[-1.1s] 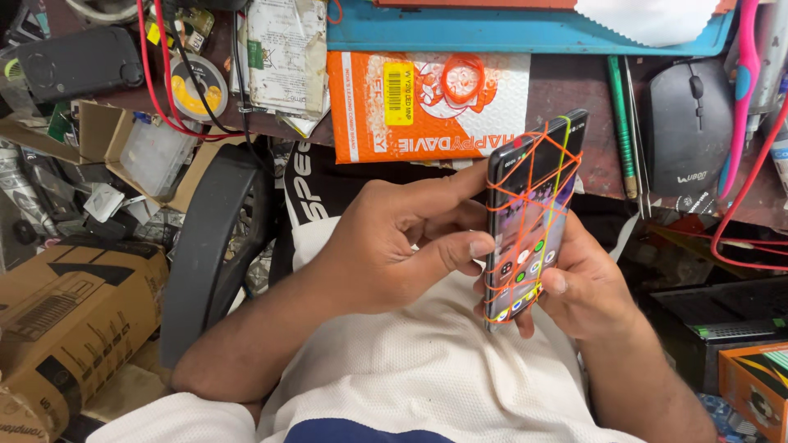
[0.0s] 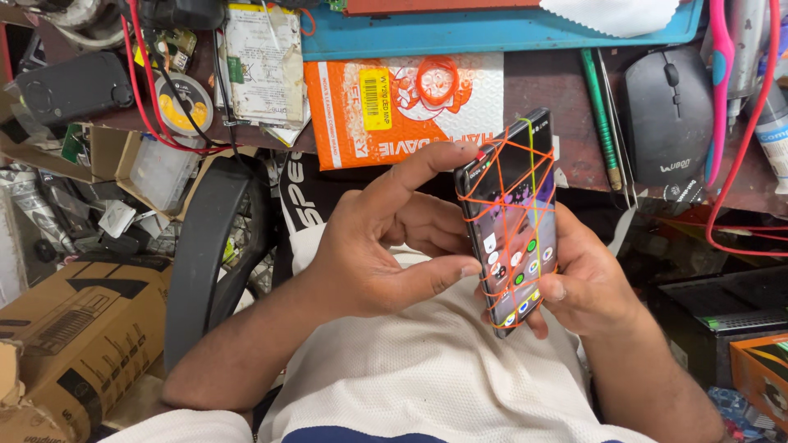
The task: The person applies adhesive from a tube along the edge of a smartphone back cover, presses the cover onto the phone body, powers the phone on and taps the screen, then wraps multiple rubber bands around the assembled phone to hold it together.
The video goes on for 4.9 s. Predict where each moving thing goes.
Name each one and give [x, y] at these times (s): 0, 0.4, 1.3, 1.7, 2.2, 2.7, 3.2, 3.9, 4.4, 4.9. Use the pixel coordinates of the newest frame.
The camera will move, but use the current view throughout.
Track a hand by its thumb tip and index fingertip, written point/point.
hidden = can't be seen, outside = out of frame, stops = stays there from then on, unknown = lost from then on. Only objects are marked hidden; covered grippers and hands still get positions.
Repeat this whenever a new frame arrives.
smartphone wrapped in rubber bands: [511, 221] [508, 222] [501, 215] [504, 210] [497, 202] [493, 197] [482, 208] [513, 192] [500, 204] [493, 205]
left hand: [460, 271]/[461, 146] [461, 270]/[456, 152] [440, 242]/[436, 158] [444, 231]/[437, 152] [452, 201]/[436, 137] [510, 214]/[449, 124] [493, 174]/[436, 136] unknown
right hand: [553, 283]/[508, 218] [545, 287]/[506, 221] [524, 293]/[514, 203] [516, 291]/[518, 195] [496, 263]/[511, 192] [493, 257]/[501, 196] [486, 268]/[494, 201] [514, 262]/[522, 185] [499, 280]/[512, 199] [492, 282]/[505, 200]

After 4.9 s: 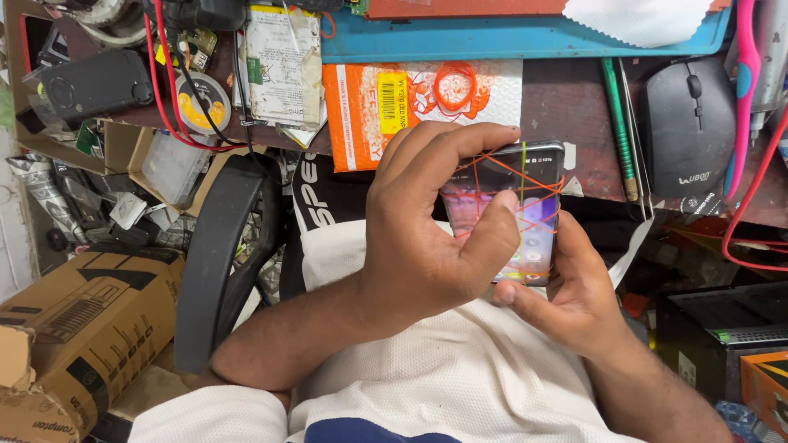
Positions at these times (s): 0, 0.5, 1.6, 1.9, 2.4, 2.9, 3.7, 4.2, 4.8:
smartphone wrapped in rubber bands: [507, 215] [497, 219] [509, 213] [514, 212] [510, 218] [519, 204] [506, 216] [506, 212] [539, 195]
left hand: [502, 198]/[499, 146] [527, 179]/[494, 155] [522, 206]/[497, 147] [513, 218]/[502, 123] [531, 184]/[499, 153] [498, 221]/[483, 110] [509, 209]/[480, 155] [527, 189]/[486, 147] [489, 196]/[482, 111]
right hand: [503, 291]/[518, 208] [499, 289]/[511, 215] [510, 288]/[522, 208] [525, 289]/[527, 203] [505, 296]/[523, 206] [524, 286]/[531, 205] [501, 297]/[521, 211] [503, 296]/[524, 206] [535, 280]/[537, 192]

